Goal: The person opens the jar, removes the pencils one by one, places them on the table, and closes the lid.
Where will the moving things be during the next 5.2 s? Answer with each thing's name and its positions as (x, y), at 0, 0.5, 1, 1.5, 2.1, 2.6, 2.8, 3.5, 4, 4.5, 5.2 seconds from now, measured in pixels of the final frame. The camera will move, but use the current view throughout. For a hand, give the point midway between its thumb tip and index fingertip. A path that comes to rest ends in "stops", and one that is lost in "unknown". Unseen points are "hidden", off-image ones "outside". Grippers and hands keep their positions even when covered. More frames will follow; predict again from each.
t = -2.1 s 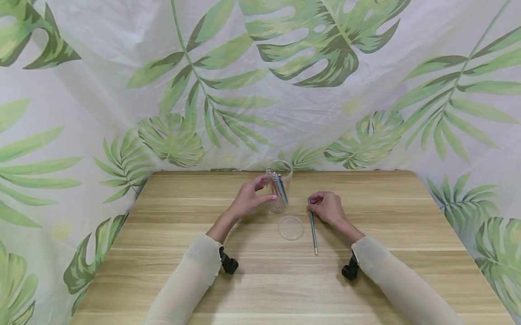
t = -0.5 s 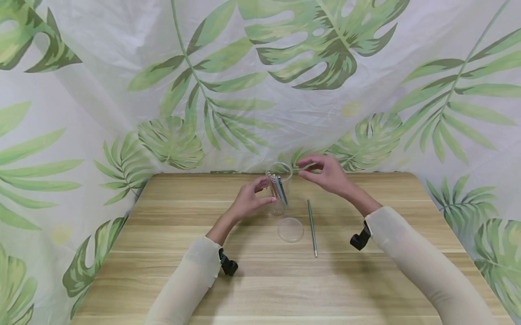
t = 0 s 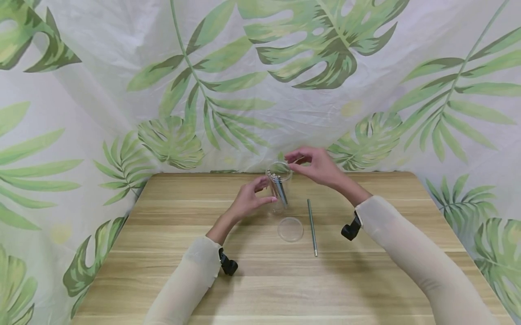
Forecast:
light brown pencil: hidden hidden hidden hidden hidden hidden (272, 189) (271, 186) (273, 180) (276, 175) (282, 167)
right hand: (277, 163) (267, 164) (263, 168) (261, 170) (260, 171) (260, 170) (260, 169) (261, 165) (265, 158) (272, 149) (279, 141)

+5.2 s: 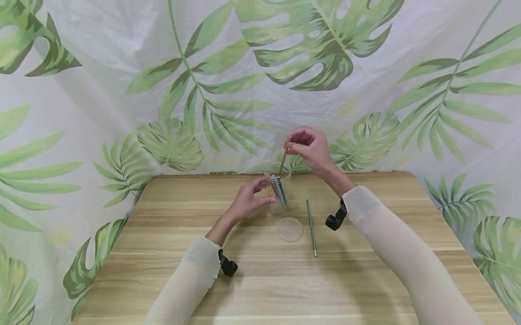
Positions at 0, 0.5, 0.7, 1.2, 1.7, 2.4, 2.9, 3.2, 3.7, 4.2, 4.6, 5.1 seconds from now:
light brown pencil: (281, 168) (287, 161) (288, 155) (304, 137) (316, 138) (333, 161) (335, 185) (333, 200) (328, 218) (322, 225) (319, 227) (318, 228)
right hand: (278, 142) (287, 133) (292, 127) (310, 113) (324, 113) (334, 132) (324, 157) (319, 171) (313, 189) (308, 197) (306, 199) (304, 203)

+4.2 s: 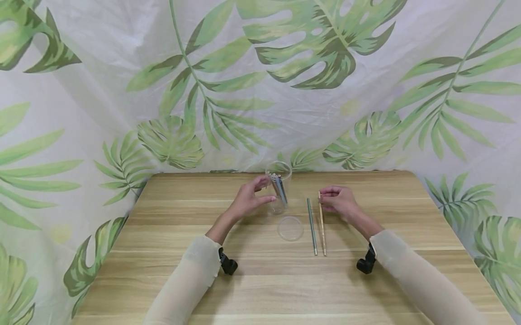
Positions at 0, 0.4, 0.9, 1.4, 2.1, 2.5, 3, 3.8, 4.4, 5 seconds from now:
right hand: (309, 196) (307, 198) (304, 202) (304, 203) (303, 204) (303, 203) (304, 194) (293, 174) (276, 168) (267, 172)

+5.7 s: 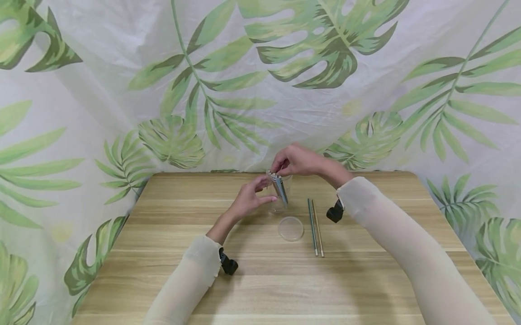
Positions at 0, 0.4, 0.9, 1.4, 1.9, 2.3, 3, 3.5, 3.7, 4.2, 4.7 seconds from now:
yellow pencil: hidden hidden hidden (276, 182) (279, 180) (281, 176) (287, 165) (292, 157) (294, 152) (307, 140) (320, 152)
right hand: (266, 175) (265, 174) (264, 173) (263, 167) (264, 162) (267, 159) (274, 146) (285, 133) (290, 128) (313, 113) (322, 121)

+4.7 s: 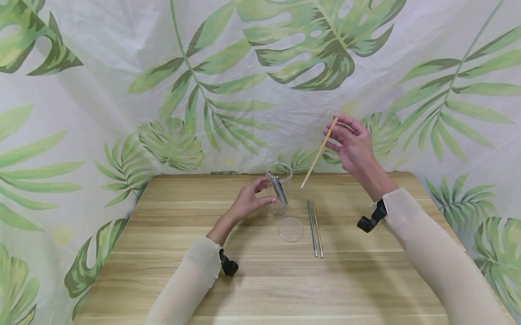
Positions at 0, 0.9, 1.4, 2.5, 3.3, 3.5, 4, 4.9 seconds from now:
yellow pencil: (319, 153) (329, 197) (329, 216) (324, 228) stops
right hand: (320, 122) (316, 167) (316, 186) (311, 200) (308, 204) (308, 205) (308, 205) (309, 199)

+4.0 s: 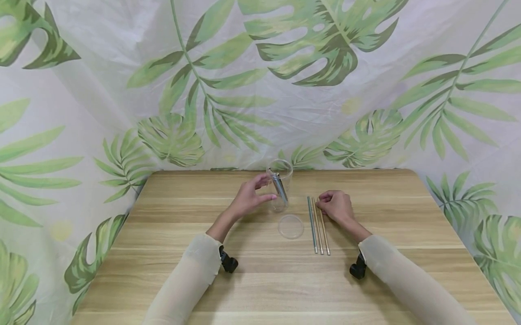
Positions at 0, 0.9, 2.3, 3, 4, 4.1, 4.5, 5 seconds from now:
right hand: (308, 201) (310, 195) (280, 167) (264, 167) (260, 169) stops

